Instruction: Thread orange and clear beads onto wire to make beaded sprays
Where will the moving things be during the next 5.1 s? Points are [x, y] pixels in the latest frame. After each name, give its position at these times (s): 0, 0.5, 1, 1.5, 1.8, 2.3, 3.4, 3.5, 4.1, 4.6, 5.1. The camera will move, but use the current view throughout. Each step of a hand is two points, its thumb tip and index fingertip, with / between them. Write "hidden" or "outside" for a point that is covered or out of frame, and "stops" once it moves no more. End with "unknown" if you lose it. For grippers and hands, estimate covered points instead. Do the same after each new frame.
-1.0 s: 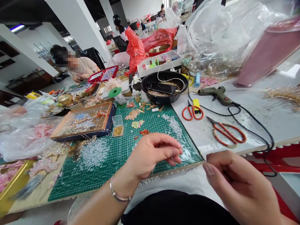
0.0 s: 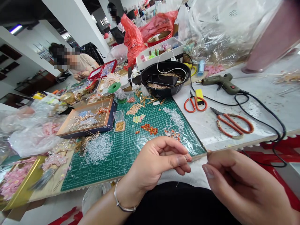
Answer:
wire spray with orange and clear beads: [207, 155] [191, 160] [197, 158] [204, 155] [208, 154] [207, 166] [186, 177] [185, 180] hidden hidden [197, 166]
orange bead: [138, 132] [138, 132] [138, 132] [138, 132] [138, 132] [138, 132] [138, 132] [138, 132] [138, 133] [140, 132] [177, 164]
left hand: [192, 159]/[186, 154] [190, 161]/[191, 165] [168, 116]/[170, 119] [167, 113]/[169, 114] [189, 153]/[182, 148] [192, 168]/[183, 159] [187, 179]/[183, 180] [186, 180]/[180, 182] [135, 133]/[137, 133] [140, 133]/[143, 134] [178, 161]/[178, 166]
right hand: [204, 166]/[210, 177] [192, 163]/[188, 162] [203, 164]/[197, 167] [201, 161]/[203, 171] [207, 166]/[209, 171] [208, 176]/[211, 186] [194, 181]/[186, 181] [191, 183]/[182, 179] [190, 180]/[187, 180] [190, 173]/[195, 184] [191, 178]/[193, 191]

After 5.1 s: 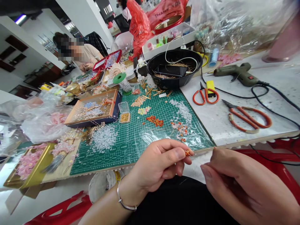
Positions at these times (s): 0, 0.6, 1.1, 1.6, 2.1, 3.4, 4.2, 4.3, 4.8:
wire spray with orange and clear beads: [210, 156] [194, 163] [183, 174] [212, 178] [212, 176] [201, 165] [200, 163] [198, 164] [203, 166]
orange bead: [187, 153] [192, 163] hidden hidden hidden hidden hidden hidden hidden
left hand: [189, 150]/[188, 155] [191, 166]/[197, 164] [185, 168]/[185, 174] [128, 117]/[127, 116] [128, 117]/[126, 114] [190, 161]/[186, 166] [198, 163]/[195, 165] [198, 166]/[201, 167] [201, 163]/[203, 171]
right hand: [203, 168]/[206, 181] [196, 167]/[198, 173] [194, 172]/[188, 173] [195, 174]/[194, 180] [194, 172]/[197, 179] [202, 169]/[212, 188] [200, 167]/[206, 183] [200, 165]/[201, 178] [208, 168]/[214, 188]

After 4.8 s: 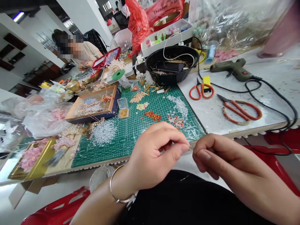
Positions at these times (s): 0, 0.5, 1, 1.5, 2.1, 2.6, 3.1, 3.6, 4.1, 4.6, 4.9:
wire spray with orange and clear beads: [191, 149] [207, 158] [209, 165] [195, 152] [194, 155] [193, 155] [194, 156] [196, 158] [195, 162] [196, 167] [196, 167]
left hand: [189, 144]/[191, 152] [217, 168]/[211, 150] [215, 170]/[210, 165] [204, 152]/[197, 145] [201, 159]/[193, 146] [200, 158]/[192, 146] [202, 158]/[196, 149] [192, 156]/[199, 155] [199, 160]/[191, 151] [199, 164]/[194, 156] [200, 169]/[197, 156]
right hand: [196, 150]/[201, 168] [226, 131]/[224, 139] [229, 117]/[231, 122] unknown

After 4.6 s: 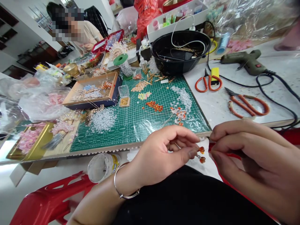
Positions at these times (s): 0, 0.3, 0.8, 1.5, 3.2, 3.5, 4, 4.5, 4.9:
wire spray with orange and clear beads: [201, 154] [200, 154] [206, 148] [209, 146] [194, 162] [194, 162] [197, 165] [194, 151] [201, 157]
left hand: [204, 152]/[200, 143] [205, 156]/[203, 144] [209, 145]/[201, 141] [211, 143]/[202, 142] [207, 157]/[196, 157] [208, 155]/[195, 156] [215, 161]/[198, 160] [196, 145]/[201, 146] [204, 160]/[201, 165]
right hand: [214, 150]/[215, 156] [209, 151]/[205, 154] [214, 147]/[212, 151] [214, 149]/[216, 157] [226, 100]/[227, 102] [203, 149]/[188, 148] [201, 143]/[198, 148] [216, 127]/[207, 129] [205, 164]/[199, 162]

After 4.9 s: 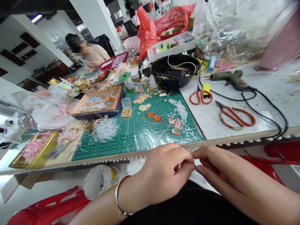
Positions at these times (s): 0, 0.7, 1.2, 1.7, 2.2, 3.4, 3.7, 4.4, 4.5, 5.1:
wire spray with orange and clear beads: [193, 162] hidden hidden hidden [211, 144] [195, 150] [190, 144] [192, 149] [192, 150] [194, 155]
left hand: [194, 165]/[192, 170] [188, 168]/[187, 171] [168, 98]/[167, 102] [171, 94]/[171, 97] [198, 144]/[190, 140] [190, 148]/[194, 144] [188, 145]/[192, 146] [175, 109]/[175, 111] [172, 106]/[172, 108] [189, 146]/[180, 143]
right hand: [197, 169]/[192, 167] [211, 172]/[194, 160] [196, 154]/[203, 166] [203, 141]/[207, 154] [210, 152]/[211, 161] [200, 154]/[199, 160] [194, 150]/[188, 148] [200, 147]/[202, 155] [200, 146]/[203, 155] [197, 152]/[197, 159]

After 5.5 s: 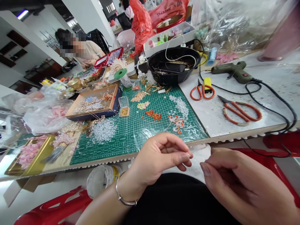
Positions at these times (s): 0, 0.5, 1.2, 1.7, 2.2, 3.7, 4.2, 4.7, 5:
wire spray with orange and clear beads: [204, 161] [187, 157] hidden hidden hidden hidden hidden hidden hidden
orange bead: [143, 117] [143, 117] [142, 117] [188, 148] [195, 157] hidden hidden hidden hidden
left hand: [198, 160]/[186, 153] [188, 159]/[190, 160] [141, 116]/[144, 117] [191, 146]/[191, 149] [200, 156]/[198, 159] [128, 112]/[127, 109] [128, 112]/[127, 108] [176, 139]/[171, 146] [191, 155]/[185, 163]
right hand: [206, 166]/[204, 173] [191, 161]/[188, 164] [192, 156]/[194, 161] [203, 158]/[202, 169] [205, 167]/[214, 186] unknown

